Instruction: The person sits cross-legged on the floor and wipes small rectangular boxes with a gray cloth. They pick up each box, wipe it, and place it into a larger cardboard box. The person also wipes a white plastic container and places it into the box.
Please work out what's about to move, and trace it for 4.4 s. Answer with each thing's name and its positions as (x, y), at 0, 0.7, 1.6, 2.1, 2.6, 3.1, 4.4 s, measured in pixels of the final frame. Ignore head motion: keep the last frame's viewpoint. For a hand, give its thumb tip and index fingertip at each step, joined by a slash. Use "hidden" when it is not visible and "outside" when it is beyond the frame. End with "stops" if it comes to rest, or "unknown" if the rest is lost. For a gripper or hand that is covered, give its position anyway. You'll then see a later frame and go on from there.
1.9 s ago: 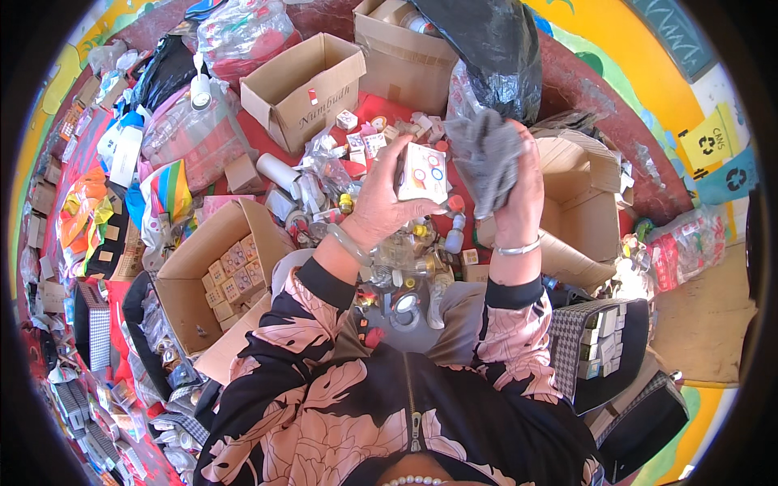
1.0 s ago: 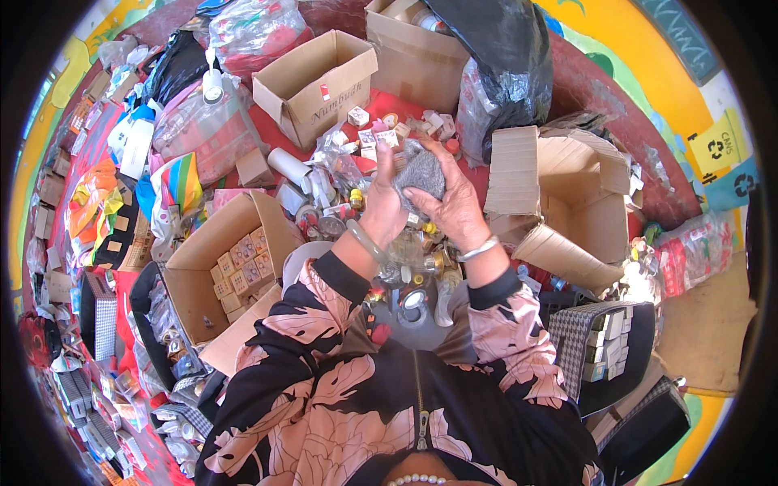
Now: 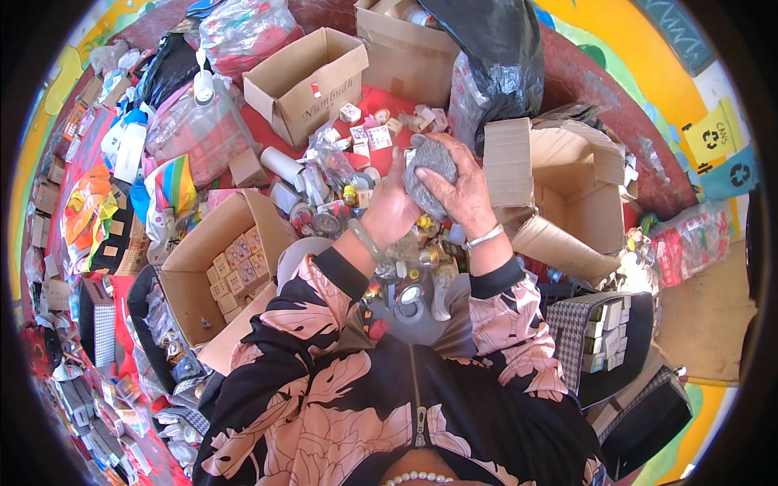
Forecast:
small white box with colorful print: (413, 164) (418, 164) (416, 173) (412, 165) (408, 156) (422, 173) (422, 182)
gray cloth: (430, 173) (472, 164) (458, 169) (403, 176) (498, 156) (453, 168) (456, 162)
left hand: (396, 148)/(434, 151) (395, 147)/(428, 146) (399, 149)/(427, 156) (389, 150)/(421, 147) (371, 141)/(406, 136) (394, 150)/(425, 153) (393, 155)/(425, 158)
right hand: (421, 170)/(434, 135) (496, 143)/(481, 138) (483, 141)/(471, 134) (403, 190)/(411, 144) (544, 149)/(518, 127) (452, 146)/(449, 135) (452, 143)/(453, 138)

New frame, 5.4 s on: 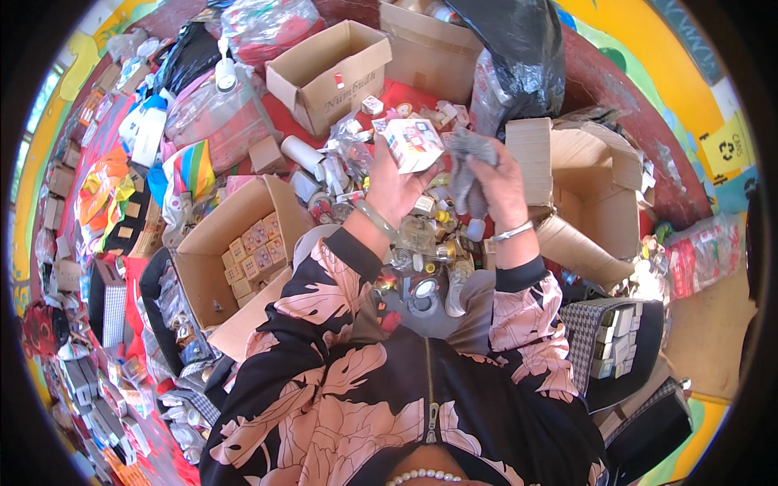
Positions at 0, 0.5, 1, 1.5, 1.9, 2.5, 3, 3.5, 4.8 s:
small white box with colorful print: (413, 143) (201, 198) (275, 248) (297, 254) (304, 251) (299, 251) (299, 248) hidden hidden
gray cloth: (469, 168) (478, 195) (468, 219) (461, 222) (456, 223) (452, 223) (449, 225) (442, 236) (500, 258)
left hand: (381, 133)/(418, 129) (187, 208)/(198, 187) (273, 241)/(281, 242) (303, 243)/(306, 247) (310, 263)/(305, 252) (308, 263)/(304, 249) (306, 266)/(308, 261) (309, 254)/(311, 251) (392, 148)/(385, 145)
right hand: (469, 159)/(470, 139) (477, 181)/(475, 165) (462, 203)/(461, 189) (457, 209)/(455, 193) (451, 210)/(448, 193) (448, 213)/(445, 196) (446, 217)/(443, 198) (438, 230)/(439, 210) (517, 238)/(508, 231)

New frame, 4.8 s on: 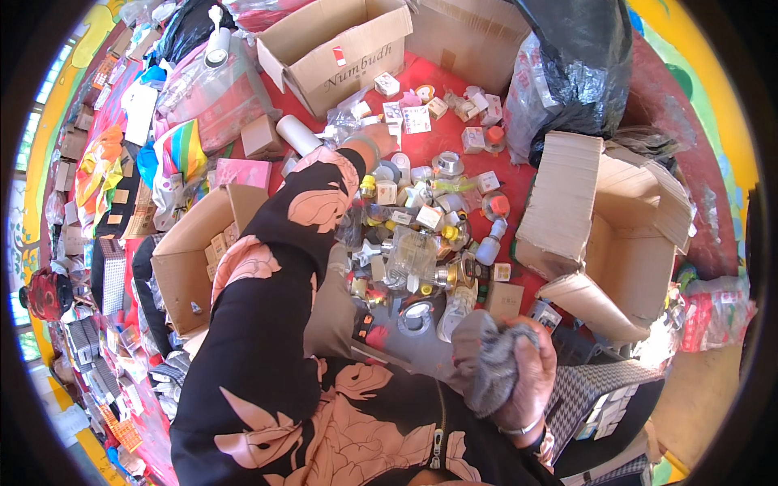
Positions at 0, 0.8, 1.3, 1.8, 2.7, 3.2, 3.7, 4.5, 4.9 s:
gray cloth: (489, 362) (486, 345) (501, 317) (558, 272) (546, 218) (477, 233) (533, 221) (524, 243) (549, 249)
small white box with colorful print: (394, 131) (402, 133) (425, 132) (434, 234) (482, 262) (445, 216) (471, 236) (468, 278) (454, 202)
left hand: (398, 142)/(390, 136) (398, 130)/(403, 113) (395, 112)/(427, 108) (385, 195)/(427, 191) (482, 273)/(481, 232) (436, 202)/(467, 197) (468, 256)/(469, 207) (429, 294)/(477, 230) (409, 200)/(464, 196)
right hand: (520, 340)/(512, 324) (522, 320)/(507, 314) (536, 308)/(520, 277) (606, 271)/(589, 234) (556, 200)/(566, 198) (456, 241)/(506, 185) (528, 208)/(556, 195) (521, 227)/(532, 205) (572, 245)/(573, 195)

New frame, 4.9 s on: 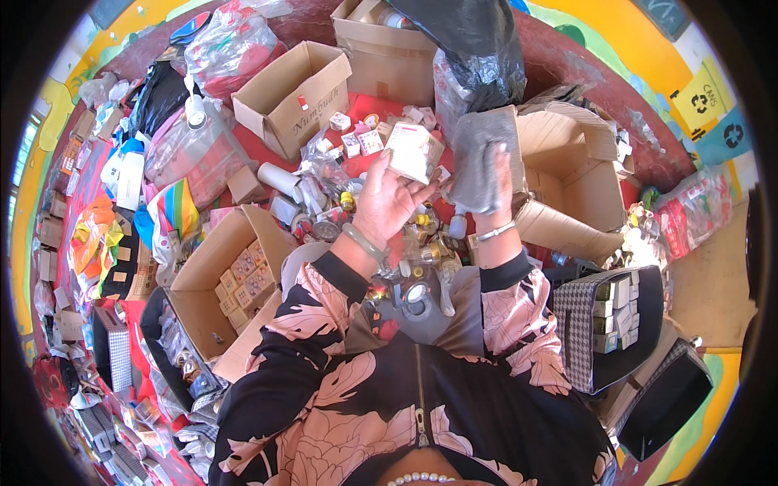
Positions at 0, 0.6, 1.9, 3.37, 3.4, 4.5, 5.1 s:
gray cloth: (479, 160) (465, 164) (435, 176) (446, 173) (461, 172) (468, 181) (450, 209)
small white box with colorful print: (413, 152) (436, 186) (405, 170) (416, 182) (428, 185) (235, 194) (278, 266)
left hand: (387, 151)/(418, 148) (422, 178)/(442, 168) (390, 155)/(415, 153) (405, 171)/(435, 173) (404, 169)/(436, 174) (236, 212)/(218, 184) (277, 274)/(263, 272)
right hand: (487, 146)/(482, 127) (467, 146)/(469, 137) (438, 159)/(438, 138) (469, 146)/(450, 136) (480, 141)/(453, 133) (490, 147)/(465, 147) (451, 171)/(445, 174)

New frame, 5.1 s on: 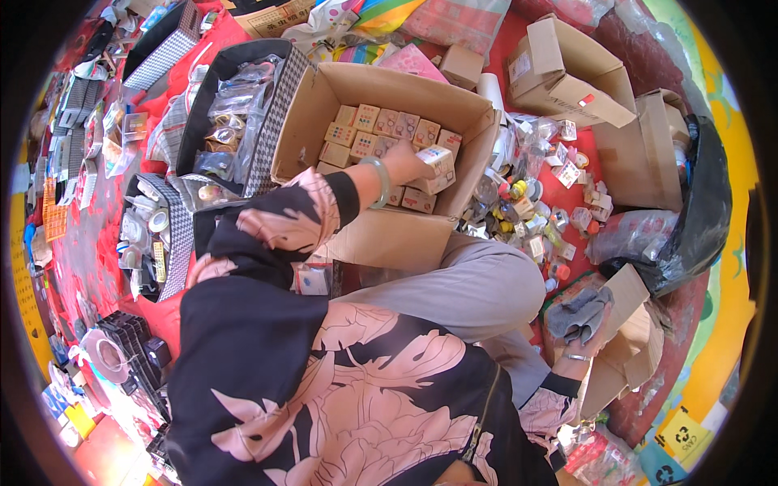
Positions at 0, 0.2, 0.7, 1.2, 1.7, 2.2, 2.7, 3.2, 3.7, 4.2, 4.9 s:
gray cloth: (577, 313) (577, 311) (575, 308) (573, 308) (572, 303) (570, 303) (568, 304) (566, 303) (566, 301) (565, 302) (576, 277)
small white box with colorful print: (435, 169) (435, 179) (443, 174) (445, 182) (445, 181) (446, 180) (444, 181) (440, 184) (442, 179) stops
left hand: (428, 175)/(412, 152) (440, 189)/(411, 164) (440, 193)/(431, 159) (420, 196)/(438, 164) (425, 188)/(443, 162) (426, 189)/(447, 153) (418, 190)/(442, 159) (423, 191)/(436, 165) (430, 197)/(437, 192) (429, 188)/(439, 185) (333, 103)/(315, 96)
right hand: (610, 305)/(601, 293) (609, 300)/(599, 287) (605, 298)/(594, 283) (603, 292)/(592, 281) (598, 285)/(588, 276) (594, 284)/(583, 279) (595, 286)/(581, 277) (593, 283)/(581, 274) (591, 281)/(580, 271) (589, 283)/(579, 272) (595, 252)/(587, 240)

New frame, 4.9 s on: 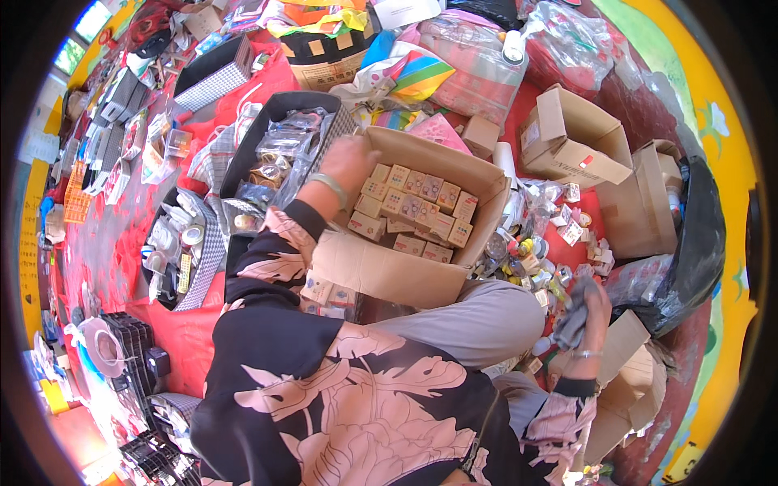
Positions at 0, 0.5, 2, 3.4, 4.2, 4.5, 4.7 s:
gray cloth: (575, 313) hidden (604, 384) hidden hidden hidden hidden
large open cardboard box of small boxes: (411, 213) (411, 214) (411, 194) (410, 159) stops
left hand: (376, 159)/(361, 151) (342, 184)/(336, 185) (376, 223)/(381, 206) (507, 220)/(519, 212) (566, 324)/(571, 328) (565, 333)/(570, 339) (565, 339)/(570, 344)
right hand: (590, 289)/(583, 280) (489, 225)/(501, 228) (632, 369)/(627, 360) (481, 428)/(483, 422) (516, 366)/(530, 370) (513, 376)/(530, 385) (516, 383)/(539, 391)

